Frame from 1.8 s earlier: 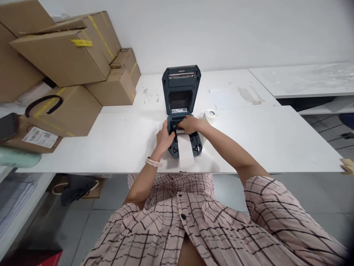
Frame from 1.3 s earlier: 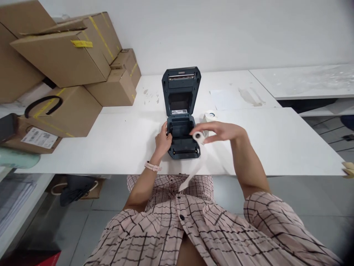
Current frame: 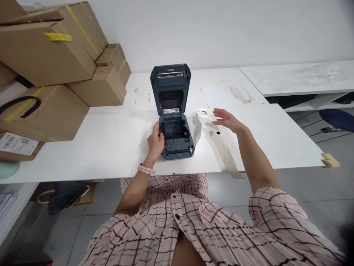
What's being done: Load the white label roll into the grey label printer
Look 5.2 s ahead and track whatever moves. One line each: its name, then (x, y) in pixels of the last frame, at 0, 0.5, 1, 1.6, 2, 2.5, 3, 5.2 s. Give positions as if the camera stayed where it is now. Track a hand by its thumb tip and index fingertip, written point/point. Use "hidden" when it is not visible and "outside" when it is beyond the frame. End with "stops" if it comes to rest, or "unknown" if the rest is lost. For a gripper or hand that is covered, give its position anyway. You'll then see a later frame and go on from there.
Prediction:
grey label printer: (174, 120) (174, 120) (174, 120) (174, 120) (174, 120) (174, 120) (174, 120) (176, 134)
large white label roll: (202, 117) (193, 110) (174, 130) stops
left hand: (163, 133)/(159, 122) (162, 133)/(159, 122) (161, 134)/(158, 121) (162, 133)/(161, 123) (163, 132)/(162, 123) (163, 132)/(162, 124) (163, 132)/(162, 124) (167, 144)/(158, 134)
right hand: (212, 123)/(213, 111) (191, 120)/(187, 108) (175, 138)/(172, 126) (170, 163)/(169, 149) (167, 163)/(168, 147) (168, 161)/(168, 150) (165, 162)/(168, 147) (186, 144)/(193, 130)

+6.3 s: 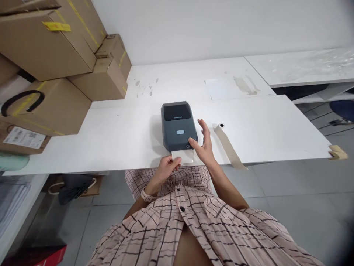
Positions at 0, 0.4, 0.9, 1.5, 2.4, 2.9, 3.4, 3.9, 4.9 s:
grey label printer: (179, 127) (179, 127) (179, 126) (177, 113) stops
thin white paper roll with black core: (219, 128) (219, 128) (219, 128) (219, 128) (219, 128) (219, 128) (220, 128) (176, 121) (176, 126)
large white label roll: (177, 122) (177, 122) (177, 122) (177, 122) (180, 119) (200, 111) stops
right hand: (189, 138)/(199, 119) (176, 142)/(175, 129) (202, 137)/(196, 128) (197, 82)/(198, 64) (184, 129)/(170, 102) (198, 118)/(197, 101) (221, 133)/(215, 127) (176, 124)/(171, 120) (177, 147)/(174, 144)

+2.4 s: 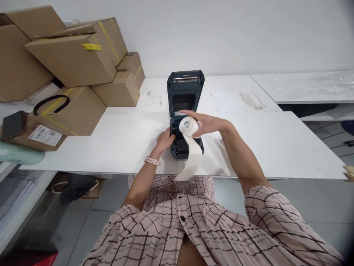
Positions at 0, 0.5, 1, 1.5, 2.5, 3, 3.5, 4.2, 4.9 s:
grey label printer: (185, 121) (185, 121) (185, 121) (185, 121) (185, 121) (185, 121) (185, 121) (184, 121) (185, 135)
thin white paper roll with black core: (227, 138) (227, 138) (227, 139) (184, 130) (184, 134) stops
large white label roll: (189, 128) (207, 122) stops
left hand: (173, 136)/(174, 131) (172, 135)/(174, 131) (172, 136)/(175, 131) (172, 135)/(175, 131) (177, 133)/(176, 127) (178, 133)/(175, 126) (178, 133)/(175, 127) (181, 155)/(172, 141) (183, 144)/(170, 131)
right hand: (191, 137)/(180, 112) (205, 128)/(204, 112) (228, 144)/(222, 138) (183, 132)/(179, 128) (184, 155)/(181, 151) (185, 156)/(181, 152) (187, 158)/(182, 152) (211, 73)/(199, 67) (196, 144)/(191, 131)

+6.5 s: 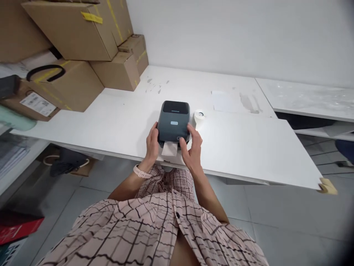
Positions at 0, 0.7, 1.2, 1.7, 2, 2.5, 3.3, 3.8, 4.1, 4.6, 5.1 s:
grey label printer: (174, 123) (174, 111) stops
thin white paper roll with black core: (173, 124) (173, 124) (175, 124) (172, 123) (211, 133) (214, 127) (209, 126) stops
large white label roll: (199, 118) (199, 118) (199, 118) (199, 118) (199, 118) (199, 118) (202, 116) (176, 118) (177, 120) (174, 121) (174, 120)
left hand: (156, 128)/(157, 121) (164, 91)/(160, 79) (170, 124)/(167, 107) (166, 124)/(166, 107) (166, 123)/(165, 109) (164, 123)/(165, 110) (165, 124)/(163, 107) (166, 122)/(163, 107) stops
right hand: (181, 139)/(186, 126) (185, 87)/(200, 65) (177, 121)/(174, 123) (173, 128)/(171, 124) (210, 137)/(207, 131) (211, 134)/(215, 126) (201, 116)/(202, 102) (172, 123)/(160, 102) (171, 126)/(159, 106) (168, 127)/(164, 115) (165, 145)/(165, 136)

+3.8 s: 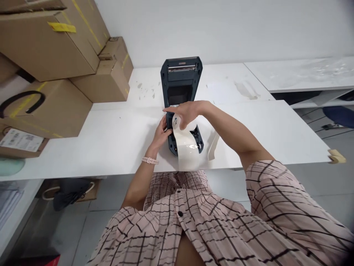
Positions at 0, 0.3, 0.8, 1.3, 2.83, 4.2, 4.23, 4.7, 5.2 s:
grey label printer: (183, 114) (183, 114) (183, 114) (183, 114) (182, 114) (184, 129) stops
left hand: (173, 129)/(166, 114) (172, 129)/(166, 113) (173, 129)/(167, 114) (175, 127)/(169, 115) (184, 154)/(166, 137) (185, 161)/(183, 168) (186, 160)/(184, 168) (176, 156)/(176, 167) (174, 146)/(167, 133)
right hand: (182, 129)/(164, 110) (182, 133)/(162, 114) (179, 135)/(171, 122) (182, 155)/(178, 145) unknown

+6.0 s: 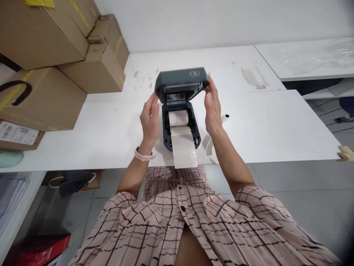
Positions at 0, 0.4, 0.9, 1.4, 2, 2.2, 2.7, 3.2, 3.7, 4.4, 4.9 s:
thin white paper roll with black core: (225, 118) (225, 118) (225, 118) (225, 118) (225, 118) (226, 118) (180, 118) (177, 126) stops
large white label roll: (179, 118) (179, 118) (179, 118) (210, 97) (204, 104) stops
left hand: (156, 102)/(157, 91) (172, 124)/(163, 111) (167, 125)/(168, 119) (166, 125)/(168, 117) (165, 125)/(168, 117) (165, 125)/(168, 118) (166, 125)/(168, 117) (166, 125)/(168, 117) (170, 124)/(169, 116) (171, 122)/(168, 115) (172, 121)/(168, 115)
right hand: (207, 94)/(205, 75) (193, 65)/(203, 38) (176, 128)/(163, 107) (210, 109)/(204, 74) (219, 107)/(218, 89) (226, 121)/(222, 111) (178, 124)/(173, 118) (177, 129)/(173, 128) (182, 146)/(174, 141) (182, 147)/(174, 142) (182, 151)/(174, 144)

